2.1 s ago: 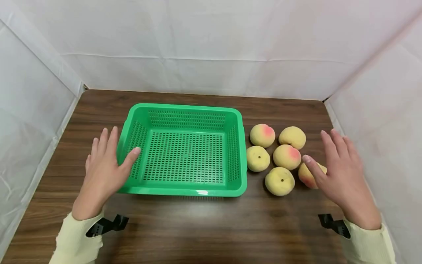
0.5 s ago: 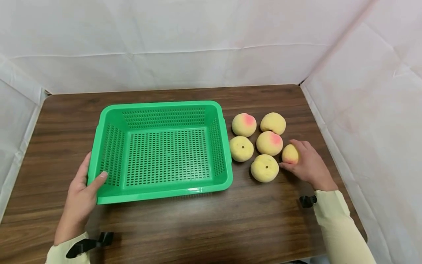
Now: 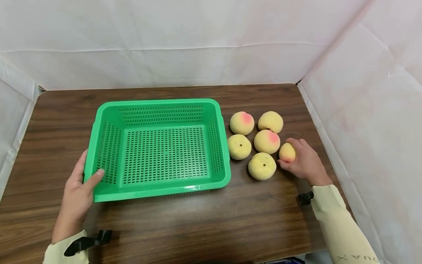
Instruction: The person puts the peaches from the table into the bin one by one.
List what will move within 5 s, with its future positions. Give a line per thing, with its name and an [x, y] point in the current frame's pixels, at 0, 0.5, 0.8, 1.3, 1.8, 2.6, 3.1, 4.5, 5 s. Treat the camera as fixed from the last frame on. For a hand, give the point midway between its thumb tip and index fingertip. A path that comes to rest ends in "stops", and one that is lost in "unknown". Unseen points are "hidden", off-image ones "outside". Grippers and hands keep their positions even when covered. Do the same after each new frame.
yellow peach with pink blush: [289, 153] [289, 152] [291, 151] [293, 150] [294, 147] [291, 141] [282, 138] [269, 133] [265, 132]
right hand: [282, 152] [282, 151] [284, 150] [285, 149] [286, 146] [281, 143] [274, 138] [261, 137] [257, 136]

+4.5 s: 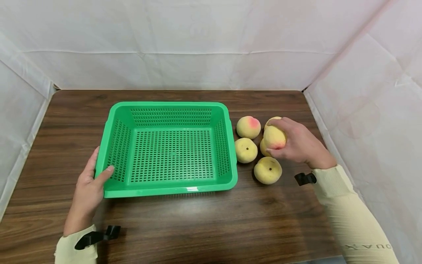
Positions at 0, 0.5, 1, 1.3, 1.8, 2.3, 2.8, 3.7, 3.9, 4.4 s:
yellow peach with pink blush: [276, 138] [272, 137] [267, 135] [263, 134] [256, 131] [246, 129] [237, 127] [211, 122] [206, 120] [193, 117]
right hand: [267, 141] [264, 140] [259, 138] [255, 137] [249, 134] [239, 132] [230, 130] [208, 125] [202, 124] [192, 121]

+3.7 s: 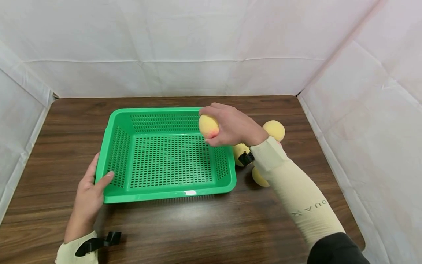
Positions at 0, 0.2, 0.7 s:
yellow peach with pink blush: [210, 126] [204, 125] [192, 122]
right hand: [206, 130] [201, 129] [191, 126]

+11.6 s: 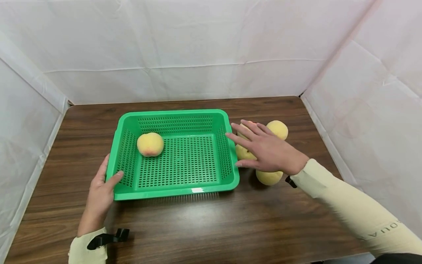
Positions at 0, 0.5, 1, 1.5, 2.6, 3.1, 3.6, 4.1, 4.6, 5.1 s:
right hand: [233, 150] [258, 144] [272, 144] [282, 140] [280, 126] [275, 124] [270, 125] [269, 128] [271, 129] [273, 126]

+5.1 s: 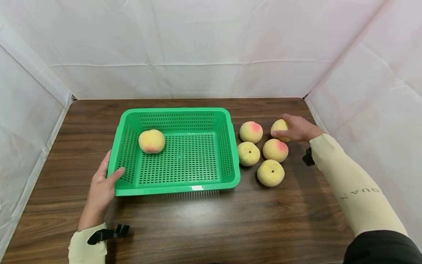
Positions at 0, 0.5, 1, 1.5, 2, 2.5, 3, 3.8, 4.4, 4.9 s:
yellow peach: [281, 131] [284, 128] [287, 126] [285, 125] [281, 124] [275, 123] [268, 122] [254, 123] [240, 125] [229, 127]
right hand: [275, 126] [278, 124] [280, 124] [277, 126] [273, 124] [268, 123] [259, 123] [247, 125] [234, 128] [224, 131]

